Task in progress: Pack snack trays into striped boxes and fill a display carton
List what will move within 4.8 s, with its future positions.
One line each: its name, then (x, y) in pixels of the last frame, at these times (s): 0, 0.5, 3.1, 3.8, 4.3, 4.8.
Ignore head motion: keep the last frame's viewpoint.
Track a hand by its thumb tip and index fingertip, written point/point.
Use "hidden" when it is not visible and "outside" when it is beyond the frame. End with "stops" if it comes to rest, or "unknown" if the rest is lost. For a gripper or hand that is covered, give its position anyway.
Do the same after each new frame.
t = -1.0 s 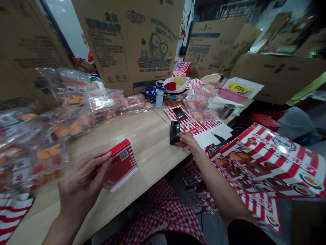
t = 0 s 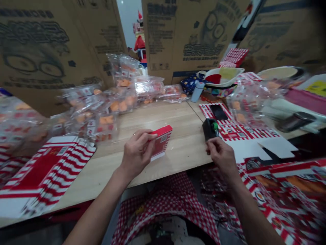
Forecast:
red striped snack box: (160, 142) (150, 144) (142, 171) (141, 204) (140, 206) (142, 211)
clear wrapped snack tray: hidden hidden (160, 117) (153, 134) (146, 131) (157, 135)
left hand: (153, 141)/(157, 140) (149, 146)/(145, 138) (132, 145)/(131, 149) (129, 160)/(127, 155) (123, 163)/(125, 155) (125, 170)/(129, 172)
right hand: (206, 145)/(206, 146) (155, 141)/(155, 123) (168, 117)/(169, 112) (163, 123)/(154, 113) (160, 120)/(152, 113) (156, 112)/(153, 106)

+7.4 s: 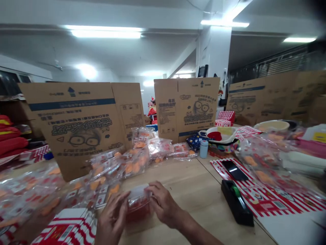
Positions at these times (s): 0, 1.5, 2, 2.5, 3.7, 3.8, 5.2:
red striped snack box: (138, 207) (138, 223) (144, 223) (142, 224) (142, 230) (144, 230) (178, 222)
clear wrapped snack tray: (138, 198) (141, 206) (141, 209) (139, 211) hidden hidden hidden
right hand: (153, 200)/(145, 195) (157, 213)/(153, 201) (156, 210)/(151, 207) (155, 210)/(149, 209) (154, 211)/(149, 207) (153, 210)/(149, 210) (248, 206)/(247, 205)

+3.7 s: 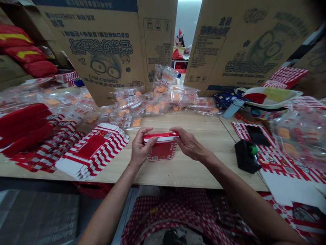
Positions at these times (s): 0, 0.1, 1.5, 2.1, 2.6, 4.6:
red striped snack box: (161, 147) (163, 147) (201, 151) (204, 153) (203, 153) outside
left hand: (156, 137)/(152, 130) (154, 135)/(152, 130) (198, 143)/(198, 140) (199, 142)/(198, 139) (195, 148)/(198, 149) (100, 147)/(83, 139)
right hand: (176, 138)/(170, 135) (175, 137)/(170, 137) (258, 159)/(257, 159) (254, 172)/(259, 176) (225, 164)/(218, 153) (193, 170)/(192, 163)

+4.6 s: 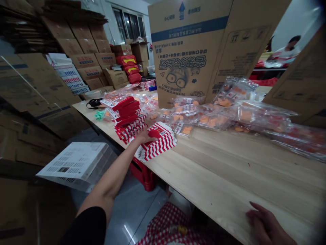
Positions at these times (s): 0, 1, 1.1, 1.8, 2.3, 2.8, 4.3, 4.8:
red striped snack box: (152, 138) (208, 175) (212, 178) (224, 169) (231, 164) (215, 187) (210, 209) (208, 214)
left hand: (157, 138)/(148, 128) (209, 169)/(212, 152) (213, 169)/(217, 161) (225, 164)/(224, 170) (217, 169)/(212, 171) unknown
right hand: (253, 217)/(253, 207) (223, 170)/(215, 171) (227, 171)/(219, 174) (266, 150)/(240, 150) (269, 145)/(257, 148) (240, 171)/(241, 164) (232, 186)/(217, 178) (232, 190)/(221, 189)

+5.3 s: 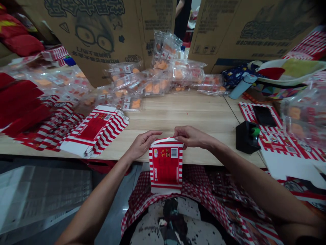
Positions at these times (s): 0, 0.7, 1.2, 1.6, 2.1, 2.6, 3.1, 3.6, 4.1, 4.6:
red striped snack box: (166, 165) (163, 168) (179, 151) (206, 125) (206, 126) (206, 125) (196, 124) stops
left hand: (159, 139)/(162, 135) (154, 148)/(158, 145) (176, 138)/(174, 132) (195, 122)/(200, 117) (198, 121)/(202, 117) (200, 121)/(203, 116) (195, 126)/(194, 118) (194, 129)/(195, 116) (195, 130)/(193, 120) (193, 128)/(202, 124)
right hand: (175, 141)/(176, 141) (176, 149)/(172, 151) (194, 136)/(188, 131) (266, 137)/(267, 135) (258, 137)/(262, 140) unknown

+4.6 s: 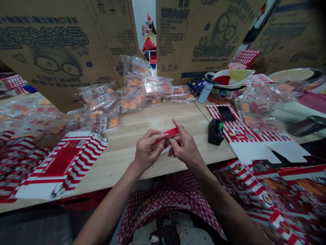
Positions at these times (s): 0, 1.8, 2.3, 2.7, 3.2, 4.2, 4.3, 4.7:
red striped snack box: (166, 137) (139, 167) (148, 191) (147, 192) (150, 193) (147, 191) (147, 192) (147, 197)
clear wrapped snack tray: (158, 86) (157, 85) (155, 127) (150, 126) (158, 133) (141, 154) (140, 156) (141, 162)
left hand: (163, 141)/(169, 136) (127, 141)/(128, 145) (131, 157)/(133, 155) (129, 156)/(129, 152) (133, 161)/(137, 161) (129, 158)/(126, 146) (129, 160)/(128, 148) (134, 163)/(129, 174)
right hand: (169, 140)/(174, 119) (159, 112)/(156, 108) (166, 139)/(169, 140) (160, 142)/(159, 143) (170, 128)/(162, 115) (149, 150)/(148, 152) (149, 153)/(149, 157) (148, 154)/(150, 158)

